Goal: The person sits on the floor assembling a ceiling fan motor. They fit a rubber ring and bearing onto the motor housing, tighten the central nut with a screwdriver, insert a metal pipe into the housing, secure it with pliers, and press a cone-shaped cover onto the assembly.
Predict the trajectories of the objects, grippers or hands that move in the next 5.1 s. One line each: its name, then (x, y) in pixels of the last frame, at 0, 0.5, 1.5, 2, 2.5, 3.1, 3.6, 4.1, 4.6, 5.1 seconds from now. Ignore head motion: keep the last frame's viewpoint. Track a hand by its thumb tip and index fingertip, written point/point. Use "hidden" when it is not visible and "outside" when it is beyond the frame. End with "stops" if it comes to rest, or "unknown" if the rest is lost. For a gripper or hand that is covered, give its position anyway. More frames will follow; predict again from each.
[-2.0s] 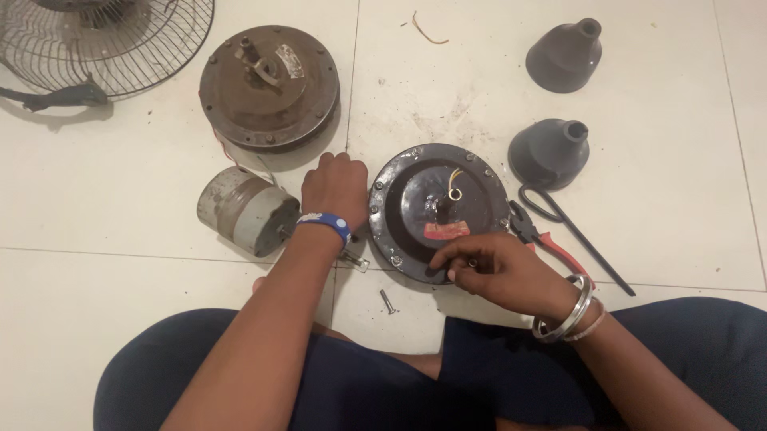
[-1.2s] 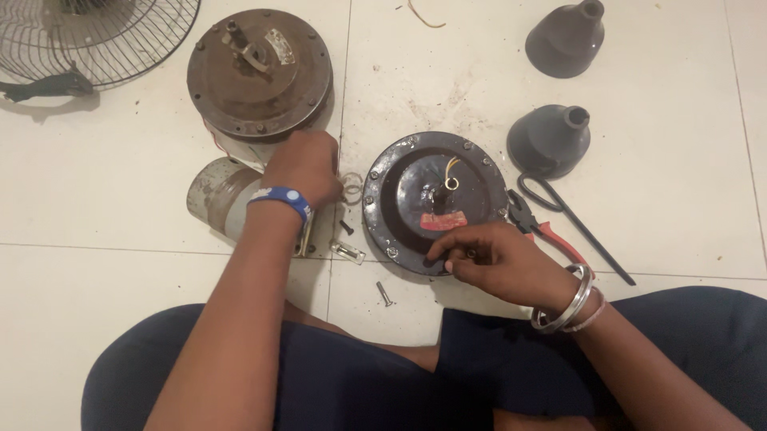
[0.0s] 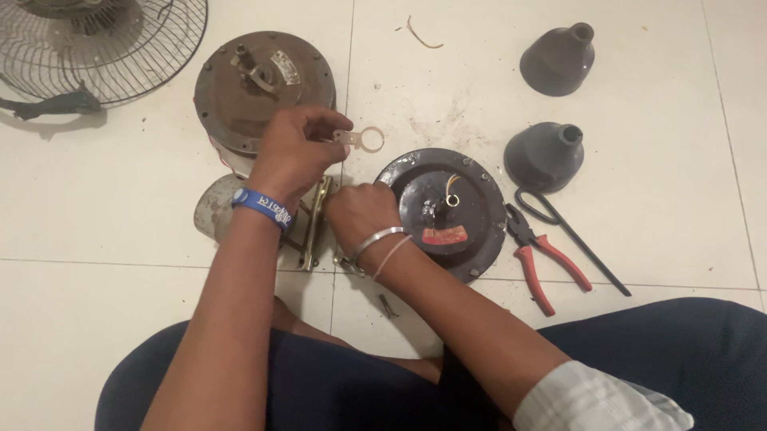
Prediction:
beige plastic bracket with ring: (360, 139) (385, 172) (414, 201) (419, 205) (411, 220) (431, 234) (432, 220) (426, 215) (427, 214) (430, 210)
left hand: (347, 152)/(349, 129) (378, 170)/(394, 145) (413, 199)/(432, 181) (408, 209)/(439, 186) (403, 224)/(452, 181) (400, 197)/(407, 185) (430, 249)/(439, 184) (431, 230)/(428, 193) (431, 226)/(430, 191) (431, 214)/(440, 190)
right hand: (343, 213)/(343, 215) (443, 239)/(438, 225) (434, 219)/(434, 204) (436, 216)/(448, 204) (433, 235)/(430, 207) (445, 254)/(445, 237) (452, 235)/(443, 220) (436, 233)/(443, 220) (440, 229)/(453, 215) (439, 227)/(457, 210)

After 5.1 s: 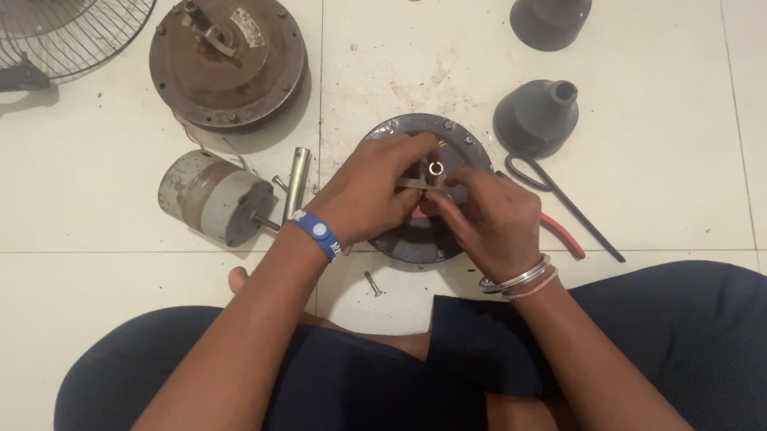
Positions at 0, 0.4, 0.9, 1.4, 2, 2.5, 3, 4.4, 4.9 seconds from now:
right hand: (430, 199)/(449, 180) (435, 195)/(452, 180) (437, 194)/(453, 177) (437, 190)/(455, 174) (438, 189)/(455, 185) (436, 190)/(439, 183) (443, 187)/(431, 195) (444, 187)/(432, 195) (444, 183)/(435, 201)

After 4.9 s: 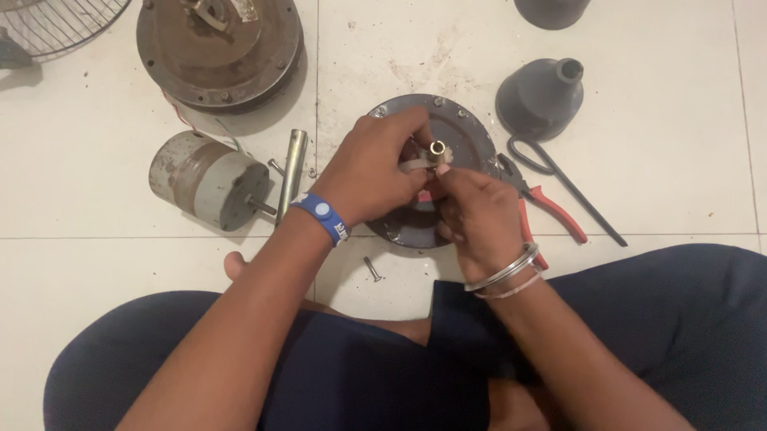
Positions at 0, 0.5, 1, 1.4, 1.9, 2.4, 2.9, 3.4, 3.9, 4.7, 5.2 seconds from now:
black loop-handled screwdriver: (563, 182) (563, 182) (563, 182) (561, 170) (572, 166) (649, 183) (507, 246) stops
right hand: (444, 171)/(434, 188) (537, 151)/(524, 136) (518, 190)/(503, 174) (558, 180)/(559, 164) (563, 179)/(574, 166) (705, 199)/(661, 192) (526, 282)/(504, 234) (515, 278)/(503, 234) (513, 277)/(501, 231) (515, 272)/(515, 239) (513, 271)/(514, 237)

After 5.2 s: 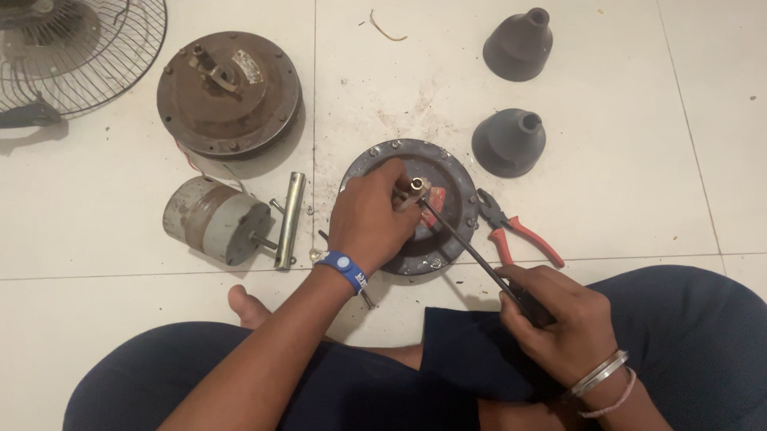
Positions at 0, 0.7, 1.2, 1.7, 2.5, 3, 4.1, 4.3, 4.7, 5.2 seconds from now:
black loop-handled screwdriver: (493, 273) (496, 267) (494, 266) (493, 271) (500, 260) stops
left hand: (417, 204)/(405, 193) (418, 203)/(406, 191) (418, 202)/(404, 193) (419, 201)/(407, 191) (418, 202)/(407, 189) (421, 203)/(407, 192) (423, 204)/(409, 191) (423, 202)/(409, 189) (436, 197)/(411, 190) (435, 198)/(412, 187)
right hand: (506, 299)/(504, 266) (510, 291)/(513, 262) (492, 304)/(500, 274) (506, 284)/(502, 270) (509, 281)/(505, 255) (513, 282)/(514, 262) (515, 277)/(513, 260) (513, 278)/(512, 262) (513, 268)/(502, 262) (499, 275)/(503, 249)

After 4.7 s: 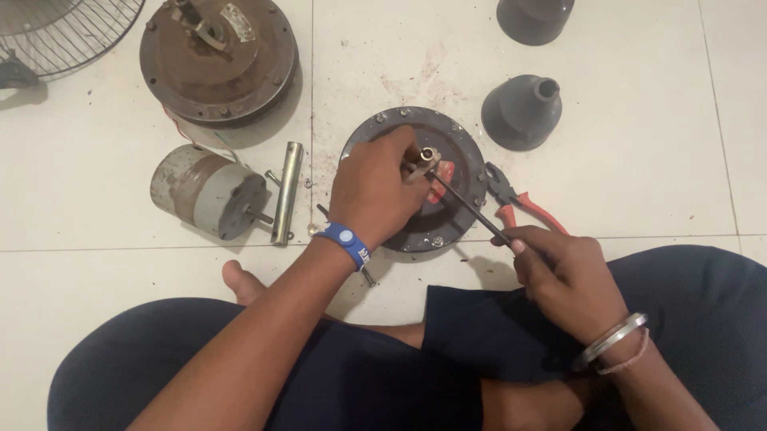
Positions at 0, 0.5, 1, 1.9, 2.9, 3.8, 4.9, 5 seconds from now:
black loop-handled screwdriver: (505, 239) (502, 240) (505, 237) (507, 224) (503, 232) (502, 230) (497, 224) (496, 223)
right hand: (516, 246)/(505, 240) (502, 254)/(507, 227) (512, 251)/(509, 232) (507, 231)/(514, 224) (492, 236)/(498, 222) (494, 237)/(500, 223) (505, 231)/(494, 209) (502, 226)/(494, 209)

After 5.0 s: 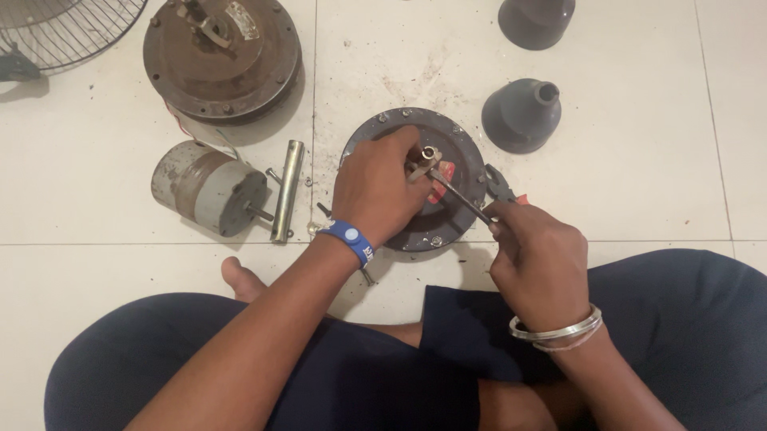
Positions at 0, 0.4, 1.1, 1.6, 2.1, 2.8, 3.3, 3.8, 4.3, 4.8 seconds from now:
right hand: (499, 228)/(492, 211) (487, 225)/(494, 220) (484, 226)/(476, 221) (479, 233)/(480, 216) (498, 221)/(489, 214) (480, 226)/(472, 224) (476, 222)/(478, 207) (483, 228)/(476, 217) (486, 221)/(476, 208) (478, 225)/(481, 213)

